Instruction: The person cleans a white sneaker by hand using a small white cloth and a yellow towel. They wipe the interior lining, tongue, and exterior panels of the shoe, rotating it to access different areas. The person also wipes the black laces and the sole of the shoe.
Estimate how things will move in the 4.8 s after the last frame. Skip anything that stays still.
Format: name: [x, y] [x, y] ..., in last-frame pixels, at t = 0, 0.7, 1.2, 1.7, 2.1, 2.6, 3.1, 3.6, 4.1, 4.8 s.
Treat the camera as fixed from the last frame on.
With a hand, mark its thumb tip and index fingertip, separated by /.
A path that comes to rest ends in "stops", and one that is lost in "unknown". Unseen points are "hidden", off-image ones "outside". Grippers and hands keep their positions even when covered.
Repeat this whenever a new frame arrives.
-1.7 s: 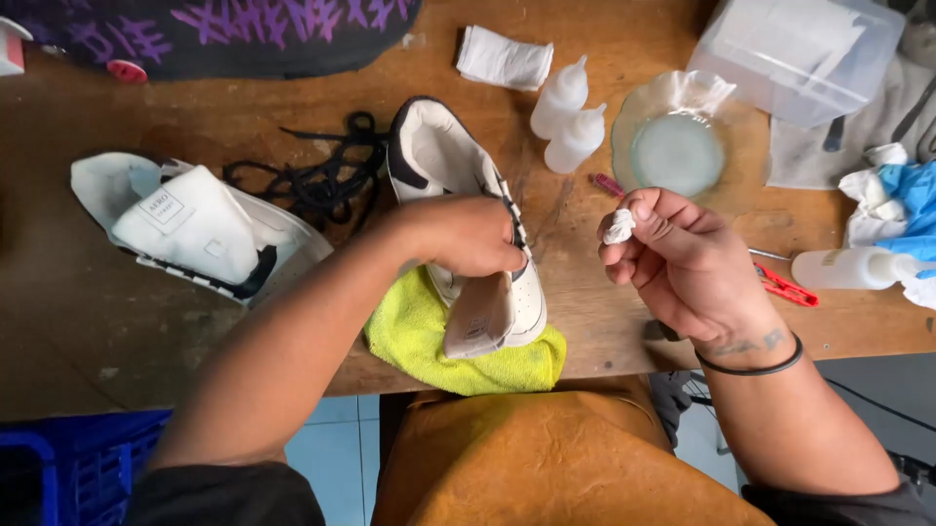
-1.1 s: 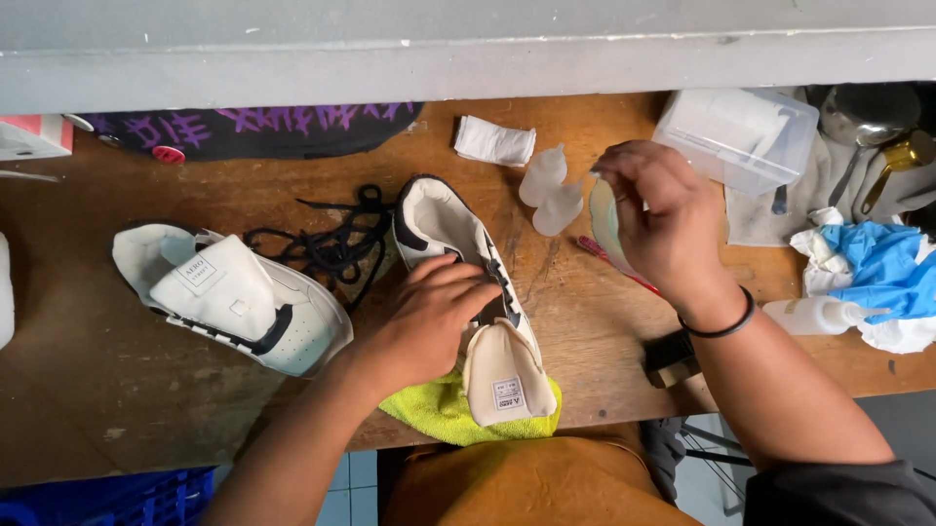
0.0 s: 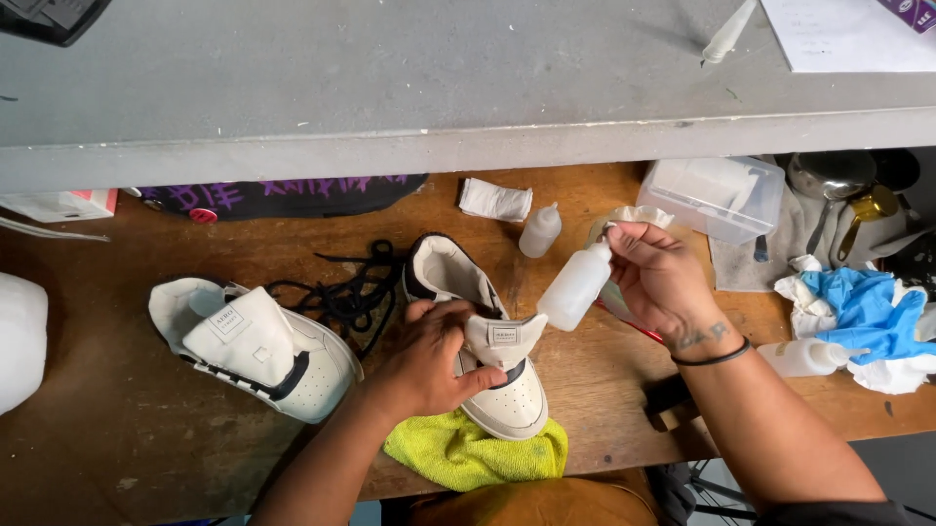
white sneaker with black trim: [475, 336] [471, 333] [465, 333] [466, 341] [468, 340] [470, 331] [469, 320] stops
small translucent squeeze bottle: [576, 285] [566, 253] stops
small translucent squeeze bottle: [540, 231] [540, 231] [530, 232] [511, 236] [524, 228] stops
left hand: [499, 381]/[472, 333] [509, 379]/[497, 364] [517, 372]/[497, 363] [516, 369]/[498, 359] [517, 370]/[498, 355] [514, 371]/[503, 345] [503, 373]/[484, 355] [504, 368]/[488, 351] [504, 370]/[493, 354] [511, 379]/[497, 353]
right hand: [610, 225]/[611, 230] [584, 236]/[581, 238] [545, 204]/[543, 208] [548, 197]/[537, 202] [577, 176]/[575, 180] [573, 174]/[564, 184] unknown

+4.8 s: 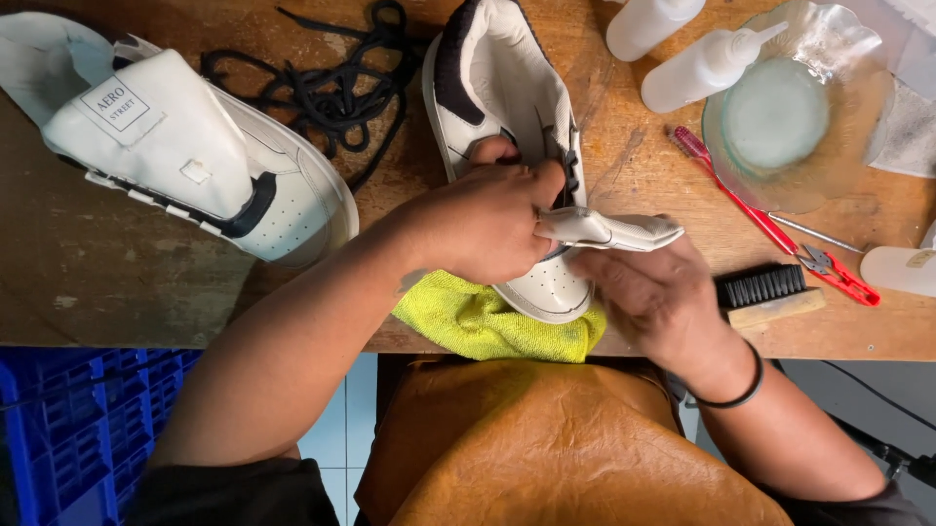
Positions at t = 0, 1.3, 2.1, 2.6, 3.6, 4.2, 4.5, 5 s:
left hand: [555, 252]/[542, 215] [573, 241]/[553, 216] [562, 237]/[548, 213] [560, 237]/[548, 215] [561, 241]/[542, 211] [562, 244]/[546, 217] [561, 243]/[543, 215] [545, 243]/[531, 205]
right hand: [571, 266]/[565, 266] [559, 291]/[559, 288] [537, 313]/[540, 307] [584, 303]/[581, 302] [580, 280]/[579, 281] [574, 277]/[568, 273] [600, 258]/[590, 257] [600, 273]/[587, 280]

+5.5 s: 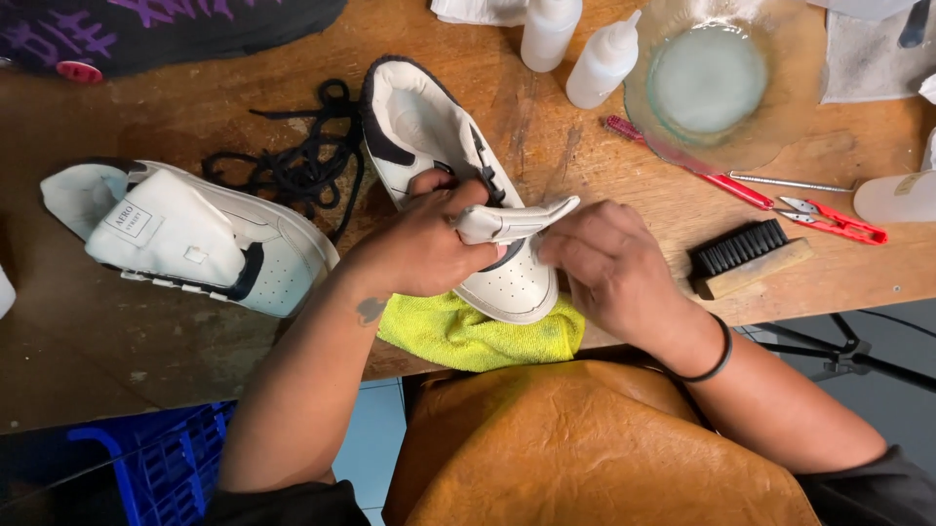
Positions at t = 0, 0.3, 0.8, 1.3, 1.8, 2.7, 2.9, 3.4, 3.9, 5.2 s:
white sneaker with black trim: [459, 190] [460, 190] [463, 196] [484, 244] [501, 222] [482, 350] [492, 352] [483, 340] [463, 328] [449, 264]
small white cloth wad: hidden hidden hidden [566, 292] [648, 316] [604, 237] [575, 271] [547, 256] hidden hidden
left hand: [497, 252]/[472, 221] [500, 257]/[478, 220] [511, 257]/[489, 229] [499, 326]/[502, 300] [490, 294]/[535, 251] [496, 344]/[497, 320] [500, 377]/[516, 318] [469, 392]/[502, 304] [450, 381]/[501, 287] [458, 301]/[497, 222]
right hand: [546, 247]/[536, 256] [555, 283]/[543, 292] [572, 289]/[555, 290] [588, 282]/[565, 286] [648, 320]/[640, 295] [603, 250]/[611, 232] [575, 272]/[568, 268] [567, 278]/[552, 274] [556, 271]/[537, 273] [546, 186]/[527, 189]

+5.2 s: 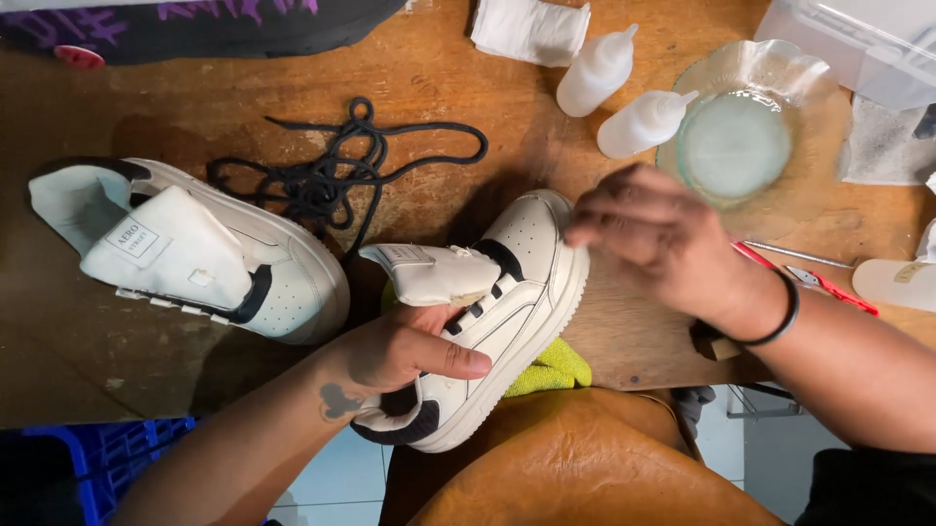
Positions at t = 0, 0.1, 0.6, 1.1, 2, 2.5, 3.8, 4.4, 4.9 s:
white sneaker with black trim: [475, 319] [475, 323] [480, 324] [491, 336] [492, 339] [496, 341] [494, 343] [504, 346] [527, 373]
wooden brush with black bristles: [714, 342] [714, 342] [714, 342] [714, 342] [714, 342] [714, 342] [714, 342] [714, 342] [753, 338]
left hand: [486, 365]/[524, 276] [488, 364]/[525, 274] [493, 363]/[527, 276] [474, 372]/[535, 320] [472, 360]/[534, 313] [491, 361]/[549, 320] [488, 371]/[536, 329] [491, 367]/[537, 329] [541, 391]/[530, 373]
right hand: [580, 251]/[563, 254] [593, 240]/[566, 259] [599, 267]/[581, 273] [632, 289]/[607, 289] [647, 297]/[629, 297] [639, 289]/[632, 286] [634, 267]/[628, 270] [750, 275]/[744, 277] [745, 332]/[743, 339]

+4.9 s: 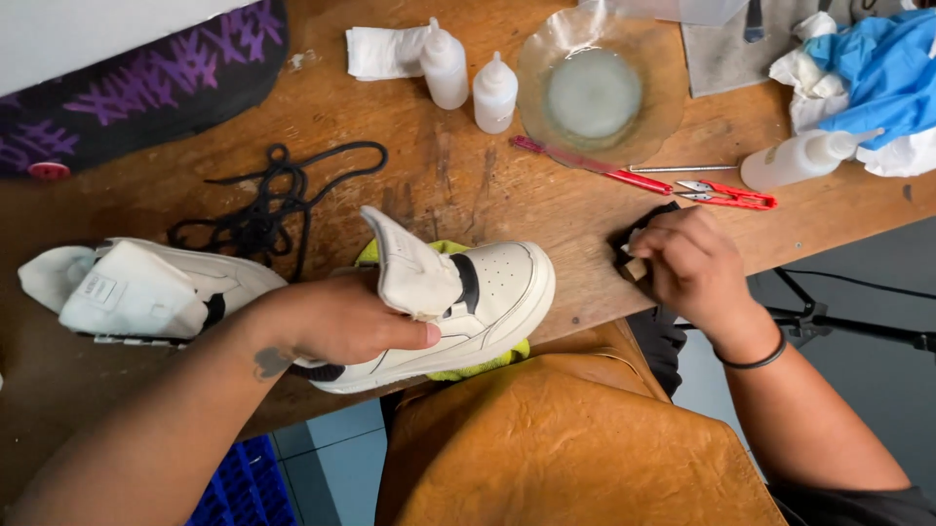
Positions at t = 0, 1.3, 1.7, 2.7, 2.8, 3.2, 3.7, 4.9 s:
white sneaker with black trim: [431, 319] [411, 285] [412, 285] [418, 287] [416, 284] [416, 291] [411, 296] [414, 278]
small white cloth wad: hidden [530, 236] [528, 253] [558, 227] [564, 226] [534, 223] stops
larger squeeze bottle with label: [797, 159] [797, 159] [797, 159] [797, 159] [797, 159] [797, 159] [864, 88] hidden
wooden brush with black bristles: [643, 245] [705, 191] stops
left hand: [437, 325]/[444, 322] [434, 272]/[439, 276] [438, 263]/[443, 270] [442, 275]/[442, 261] [445, 273]/[445, 258] [418, 274]/[442, 255] [418, 278]/[440, 265] [414, 273]/[435, 241]
right hand: [633, 242]/[634, 249] [535, 235]/[537, 238] [530, 251]/[524, 262] [563, 212]/[561, 212] [572, 211]/[570, 202] [847, 132]/[896, 118] [828, 95]/[900, 56] outside

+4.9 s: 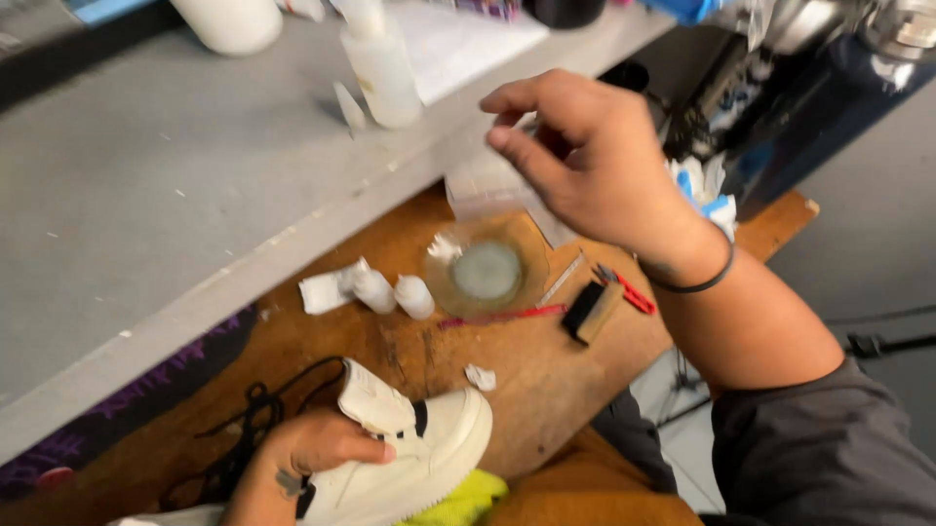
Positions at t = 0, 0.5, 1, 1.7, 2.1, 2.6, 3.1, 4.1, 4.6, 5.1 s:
white sneaker with black trim: [395, 460] [396, 473] [400, 465] [394, 471] [397, 470] [400, 483] [361, 436] [372, 426] stops
small white cloth wad: [480, 377] [480, 377] [482, 378] [492, 389] [487, 404] [502, 403] [496, 442] [488, 458] [486, 442] [487, 445]
left hand: [392, 456]/[407, 421] [391, 455]/[409, 427] [406, 451]/[410, 432] [415, 469]/[419, 445] [417, 475]/[420, 453] [417, 503]/[420, 472] [376, 500]/[395, 482] [429, 440]/[423, 461] [427, 439]/[423, 464] [424, 443]/[418, 468]
right hand: [497, 138]/[495, 108] [581, 355]/[600, 284] [492, 385]/[482, 372] [485, 392]/[480, 380] [482, 406]/[478, 417] [495, 402]/[493, 413] [491, 440]/[487, 433] [483, 467]/[474, 463] [482, 454]/[475, 455] [487, 445]/[475, 453]

